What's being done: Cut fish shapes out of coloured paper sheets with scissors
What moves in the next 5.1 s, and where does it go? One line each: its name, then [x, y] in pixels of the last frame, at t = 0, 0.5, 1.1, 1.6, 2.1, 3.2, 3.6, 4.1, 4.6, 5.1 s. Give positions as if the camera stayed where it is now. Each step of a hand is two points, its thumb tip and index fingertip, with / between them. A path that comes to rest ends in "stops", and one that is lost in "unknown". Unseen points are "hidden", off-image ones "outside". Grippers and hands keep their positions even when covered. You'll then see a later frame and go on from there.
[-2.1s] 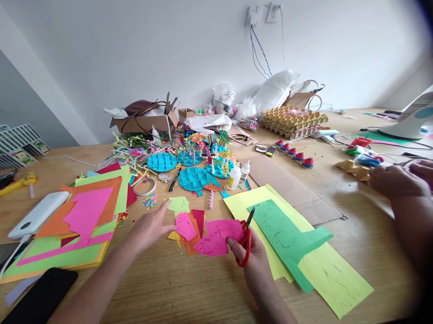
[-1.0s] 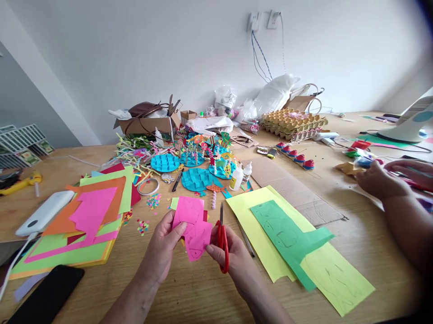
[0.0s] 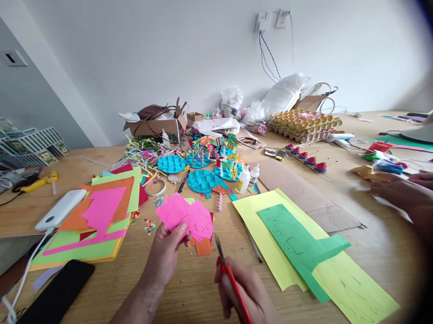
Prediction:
red-handled scissors: [228, 274] [212, 271] [215, 269] [214, 266] [215, 267] stops
pink paper with fish outlines: [185, 217] [193, 218] [195, 219] [194, 220] [196, 223] [197, 229] stops
left hand: [189, 224]/[185, 227] [197, 224]/[195, 223] [200, 226]/[199, 225] [200, 227]/[199, 225] [201, 229]/[202, 230] [200, 233]/[199, 234] [200, 233]/[199, 235] [200, 233]/[200, 233] [202, 234]/[203, 236] [203, 234]/[205, 234]
right hand: [222, 268]/[220, 291] [206, 263]/[202, 288] [208, 256]/[206, 280] [208, 257]/[209, 281] [210, 257]/[207, 280] [208, 263]/[207, 287] [208, 264]/[206, 286] [209, 263]/[206, 287] [209, 263]/[205, 287] [211, 261]/[204, 284]

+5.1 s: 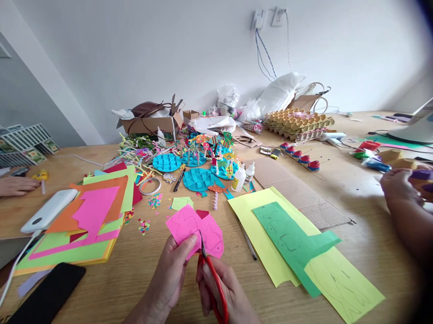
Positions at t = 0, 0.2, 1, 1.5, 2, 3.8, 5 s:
red-handled scissors: [210, 268] [211, 268] [210, 267] [211, 270] [212, 267] [204, 275] [246, 245]
pink paper with fish outlines: [193, 230] [193, 231] [192, 235] [194, 239] [188, 240] [178, 231] [186, 222]
left hand: [198, 234]/[200, 233] [199, 235]/[199, 233] [198, 240]/[200, 238] [201, 245]/[203, 242] [203, 246]/[204, 246] [193, 238]/[194, 230] [187, 230]/[197, 221]
right hand: [205, 261]/[198, 283] [205, 261]/[201, 282] [205, 260]/[200, 282] [206, 262]/[198, 284] [205, 258]/[197, 281] [206, 263]/[195, 300] [231, 250]/[237, 255]

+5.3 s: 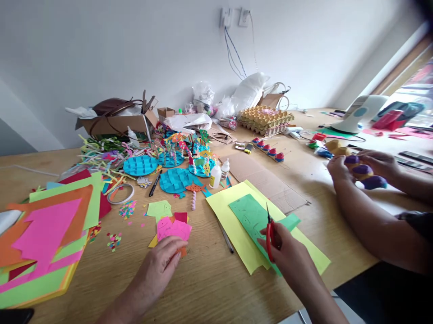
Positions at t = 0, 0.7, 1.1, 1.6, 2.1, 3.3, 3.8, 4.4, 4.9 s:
red-handled scissors: [270, 231] [268, 201] [264, 201] [245, 193] [221, 203] [186, 219] [188, 217] [167, 222] [184, 275]
green paper with fish outlines: [257, 225] [257, 225] [263, 233] [217, 231] [159, 246] [130, 288] [123, 258] [120, 282] [123, 227]
left hand: [184, 254]/[192, 246] [241, 236]/[235, 223] [245, 234]/[240, 222] [218, 247]/[217, 226] [152, 244]/[158, 224] [147, 246]/[156, 239] [130, 235]/[140, 232] [135, 266]/[153, 235] [118, 231]/[128, 211]
right hand: [259, 238]/[263, 237] [266, 206]/[267, 203] [260, 206]/[261, 205] [234, 203]/[239, 200] [205, 212]/[212, 213] [179, 240]/[180, 228] [177, 232]/[178, 225] [168, 226]/[170, 231] [169, 285]/[179, 290]

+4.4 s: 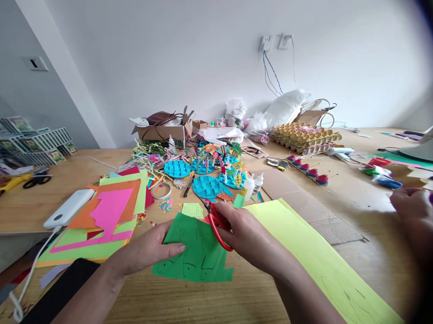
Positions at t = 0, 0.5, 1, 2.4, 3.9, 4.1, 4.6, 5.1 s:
red-handled scissors: [214, 219] [232, 268] [215, 270] [215, 272] [220, 274] [219, 273] [218, 272] [217, 278]
green paper with fish outlines: [194, 251] [183, 214] [196, 210] [193, 222] [207, 230] [205, 231] [205, 231] [195, 229]
left hand: [189, 249]/[200, 228] [175, 217]/[177, 204] [185, 212]/[184, 198] [192, 231]/[198, 215] [202, 242]/[210, 223] [202, 245]/[210, 225] [201, 244]/[209, 223] [196, 236]/[201, 219]
right hand: [215, 223]/[217, 227] [220, 271]/[227, 281] [208, 267]/[214, 289] [210, 265]/[214, 290] [214, 266]/[216, 294] [215, 266]/[212, 289] [213, 266]/[214, 293] [216, 275]/[219, 302]

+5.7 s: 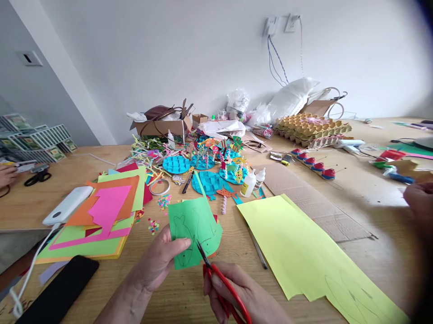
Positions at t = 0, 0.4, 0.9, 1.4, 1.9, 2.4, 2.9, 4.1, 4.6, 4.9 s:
red-handled scissors: [216, 274] [215, 271] [212, 268] [210, 268] [216, 275] [212, 273] [221, 278] [207, 268] stops
green paper with fish outlines: [194, 230] [195, 233] [197, 232] [197, 233] [193, 234] [192, 236] [187, 231] [203, 230] [206, 229] [207, 229]
left hand: [194, 239]/[201, 221] [199, 239]/[204, 229] [196, 240]/[202, 228] [194, 241]/[200, 224] [193, 239]/[198, 223] [195, 242]/[201, 229] [186, 237]/[190, 219] [195, 245]/[202, 231] [197, 248]/[205, 229] [196, 246]/[204, 227]
right hand: [211, 270]/[209, 296] [210, 263]/[204, 287] [206, 262]/[202, 286] [202, 263]/[204, 289] [215, 274]/[212, 303] [207, 265]/[204, 293] [215, 275]/[214, 303] [197, 257]/[198, 286] [198, 258]/[201, 283] [200, 259]/[199, 282]

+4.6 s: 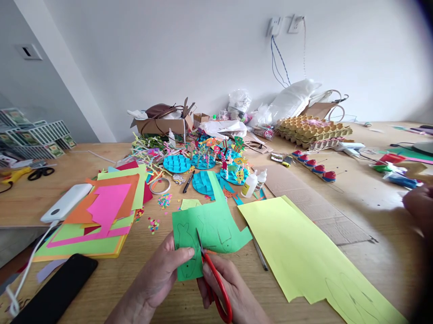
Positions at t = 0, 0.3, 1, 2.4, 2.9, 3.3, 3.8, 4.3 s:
red-handled scissors: [210, 267] [209, 267] [211, 266] [214, 267] [213, 270] [211, 271] [220, 272] [263, 268]
green paper with fish outlines: [208, 229] [209, 230] [214, 235] [210, 237] [215, 237] [220, 239] [233, 249] [236, 258]
left hand: [199, 248]/[208, 230] [198, 247]/[206, 228] [203, 248]/[211, 231] [200, 241]/[207, 234] [196, 238]/[202, 227] [196, 240]/[204, 232] [191, 240]/[198, 235] [189, 243]/[196, 245]
right hand: [200, 259]/[203, 284] [202, 260]/[200, 283] [205, 260]/[208, 285] [207, 261]/[208, 283] [204, 261]/[208, 285] [204, 264]/[203, 286] [215, 269]/[217, 292] [243, 262]/[245, 250]

